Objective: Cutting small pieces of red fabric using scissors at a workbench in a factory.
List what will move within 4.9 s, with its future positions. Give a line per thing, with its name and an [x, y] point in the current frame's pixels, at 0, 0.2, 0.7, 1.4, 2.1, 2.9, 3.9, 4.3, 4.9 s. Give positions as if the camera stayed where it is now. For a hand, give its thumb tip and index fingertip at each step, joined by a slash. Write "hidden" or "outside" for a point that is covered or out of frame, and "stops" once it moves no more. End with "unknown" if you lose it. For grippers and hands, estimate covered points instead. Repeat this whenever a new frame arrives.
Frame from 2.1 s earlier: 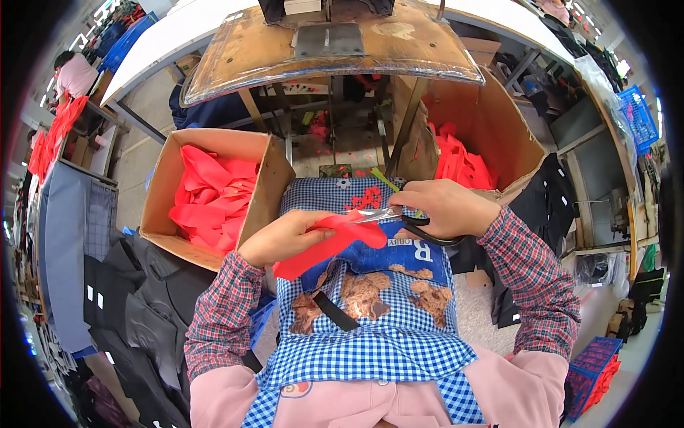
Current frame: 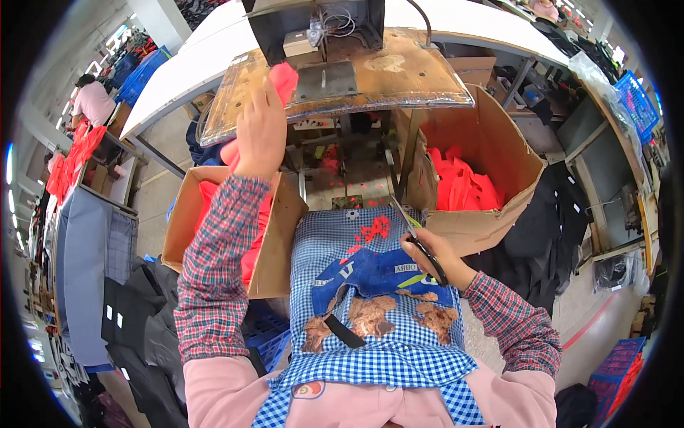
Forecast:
black-handled scissors: [415, 238] [417, 239] [416, 245] [416, 244] [412, 247] [405, 256] [416, 255] [417, 254] [422, 263]
red fabric piece: [274, 94] [275, 71] [273, 63] [278, 64] [285, 61] [356, 168] [353, 76] [356, 74] [443, 173]
left hand: [270, 108]/[266, 79] [280, 71]/[275, 48] [279, 60]/[278, 42] [281, 64]/[275, 47] [281, 71]/[277, 51] [351, 160]/[354, 150] [340, 62]/[341, 56] [342, 59]/[344, 53] [411, 188]/[421, 183]
right hand: [404, 246]/[404, 243] [407, 249]/[408, 249] [405, 252]/[406, 250] [404, 253]/[405, 252] [401, 255]/[403, 254] [395, 266]/[396, 264] [404, 263]/[403, 264] [405, 261]/[405, 263] [409, 263]/[408, 261]

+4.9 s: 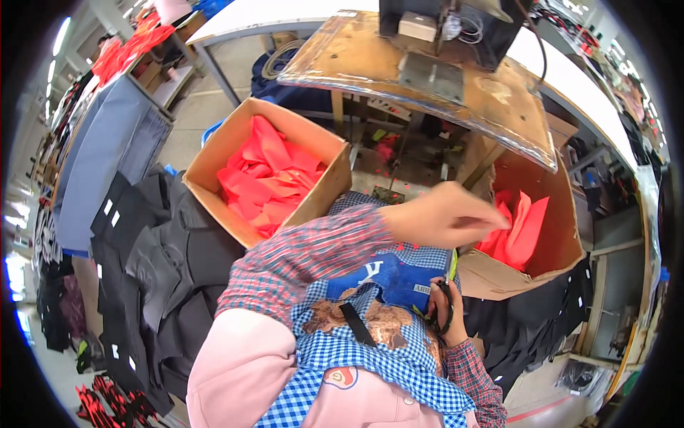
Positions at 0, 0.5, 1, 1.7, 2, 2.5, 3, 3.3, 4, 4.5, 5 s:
black-handled scissors: [445, 291] [445, 283] [447, 288] [436, 282] [433, 278] [435, 277] [435, 278] [442, 268] [439, 245] [461, 258] [456, 262]
bunch of red fabric pieces: hidden [261, 189] [262, 188] [262, 188] [278, 179] [287, 183] [287, 183] hidden hidden hidden hidden
red fabric piece: hidden hidden hidden hidden hidden hidden [308, 197] [282, 183] [380, 230] [386, 247] [387, 261]
left hand: [487, 228]/[497, 226] [252, 170]/[238, 172] [264, 192]/[237, 209] [281, 209]/[273, 208] [295, 215]/[283, 205] [285, 190]/[282, 181] [303, 206]/[295, 193] [274, 178]/[280, 168] [390, 264]/[403, 249] [379, 238]/[384, 236] [380, 253]/[388, 246]
right hand: [433, 285]/[432, 283] [438, 276]/[430, 279] [441, 279]/[434, 282] [428, 275]/[424, 275] [424, 272]/[420, 274] [424, 275]/[422, 273] [422, 275]/[422, 271] [428, 267]/[427, 257] [427, 243]/[421, 239] [449, 261]/[457, 246] [452, 285]/[457, 251]

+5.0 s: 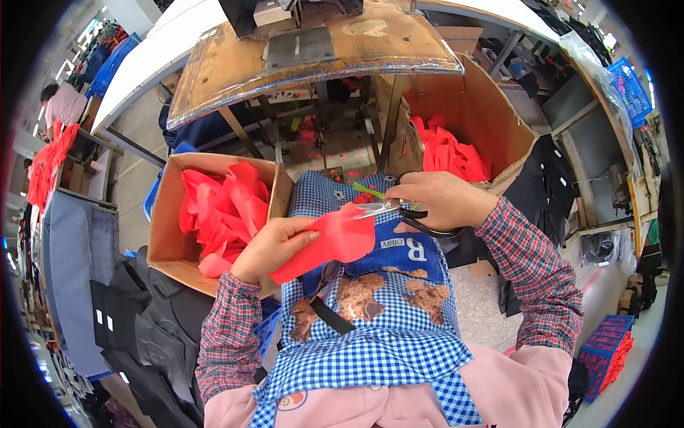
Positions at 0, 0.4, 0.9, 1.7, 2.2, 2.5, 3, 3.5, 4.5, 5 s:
black-handled scissors: [395, 208] [399, 213] [401, 216] [404, 211] [445, 152] [457, 172] [454, 173] [456, 175] [449, 185] [394, 223]
red fabric piece: [329, 240] [332, 239] [335, 240] [338, 234] [337, 128] [336, 63] [325, 49] [321, 46] [319, 55] [437, 68]
left hand: [317, 236]/[324, 226] [316, 237]/[323, 225] [321, 238]/[328, 224] [319, 232]/[328, 219] [326, 129]/[330, 121] [318, 56]/[325, 46] [305, 40]/[309, 32] [302, 37]/[307, 30] [298, 44]/[304, 36] [423, 66]/[404, 37]
right hand: [401, 232]/[392, 197] [399, 232]/[397, 210] [397, 236]/[397, 212] [402, 231]/[403, 209] [436, 153]/[425, 157] [451, 171]/[439, 177] [448, 174]/[438, 179] [449, 176]/[439, 180] [441, 187]/[432, 189] [385, 232]/[381, 229]

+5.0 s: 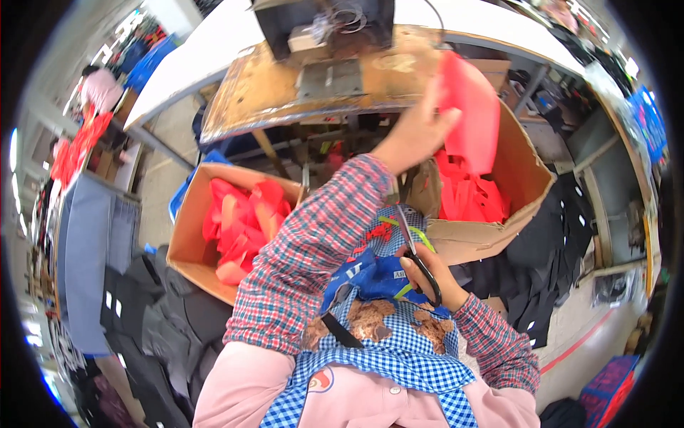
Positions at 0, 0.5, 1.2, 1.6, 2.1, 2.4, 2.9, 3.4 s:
black-handled scissors: [414, 255] [433, 251] [433, 245] [430, 232] [422, 240] [424, 245] [430, 246] [437, 209]
red fabric piece: hidden [267, 210] [289, 176] [360, 238] [370, 254] [371, 257] [374, 253] [381, 217]
left hand: [456, 110]/[442, 78] [265, 200]/[257, 189] [281, 172]/[275, 165] [346, 244]/[356, 227] [354, 259]/[364, 244] [354, 255]/[362, 241] [357, 260]/[357, 249] [368, 233]/[366, 224]
right hand: [404, 262]/[400, 258] [425, 253]/[418, 253] [420, 250]/[417, 245] [420, 253]/[424, 219] [425, 261]/[423, 233] [425, 267]/[425, 240] [430, 262]/[434, 243] [430, 232]/[433, 216]

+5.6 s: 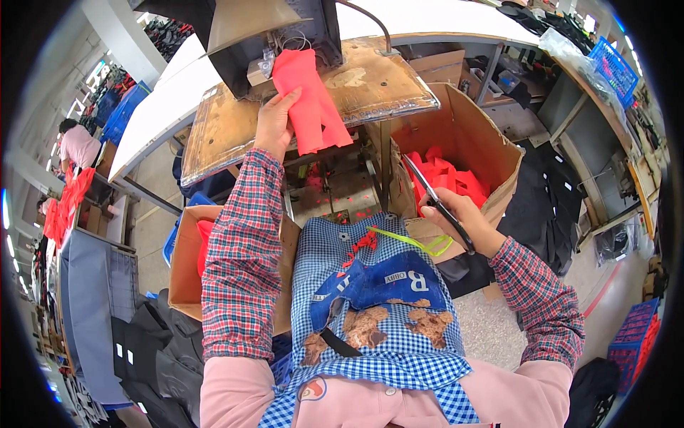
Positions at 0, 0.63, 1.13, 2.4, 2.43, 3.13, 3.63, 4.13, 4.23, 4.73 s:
black-handled scissors: [435, 201] [432, 204] [433, 204] [404, 251] [403, 251] [385, 220] [366, 257] [410, 231] [415, 234] [406, 246]
red fabric piece: hidden hidden hidden hidden hidden [333, 234] [334, 251] [347, 259] [350, 260] [359, 270]
left hand: [298, 89]/[300, 85] [299, 89]/[302, 85] [300, 94]/[304, 89] [255, 249]/[246, 240] [259, 252]/[248, 244] [331, 270]/[337, 259] [322, 241]/[337, 241] [336, 260]/[340, 252] [337, 262]/[342, 255] [343, 271]/[347, 261]
right hand: [426, 211]/[426, 206] [423, 217]/[425, 210] [424, 218]/[425, 211] [397, 269]/[399, 246] [394, 269]/[396, 246] [364, 230]/[366, 218] [354, 271]/[352, 252] [402, 250]/[405, 219] [409, 248]/[408, 215] [412, 263]/[407, 236]

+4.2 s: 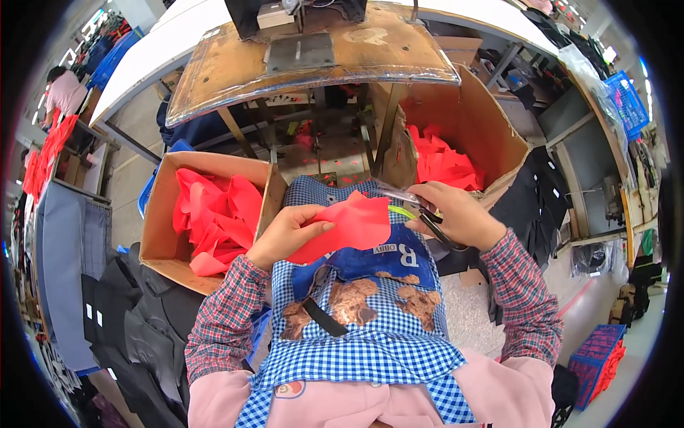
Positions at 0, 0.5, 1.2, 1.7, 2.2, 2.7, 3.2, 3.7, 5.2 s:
black-handled scissors: [420, 207] [408, 218] [423, 214] [422, 210] [433, 186] [466, 139] [465, 144] [462, 150] [461, 163]
red fabric piece: [344, 226] [352, 238] [353, 232] [360, 217] [377, 193] [368, 111] [340, 56] [331, 52] [334, 56]
left hand: [330, 226]/[335, 218] [336, 236]/[340, 226] [332, 234]/[339, 222] [334, 225]/[343, 213] [349, 194]/[356, 180] [356, 110]/[356, 99] [325, 43]/[329, 37] [313, 41]/[315, 33] [316, 43]/[319, 38]
right hand: [412, 220]/[415, 186] [413, 237]/[410, 208] [420, 228]/[427, 213] [423, 225]/[428, 205] [434, 205]/[436, 179] [455, 147]/[454, 143] [453, 156]/[457, 152] [449, 162]/[453, 152] [449, 175]/[453, 165]

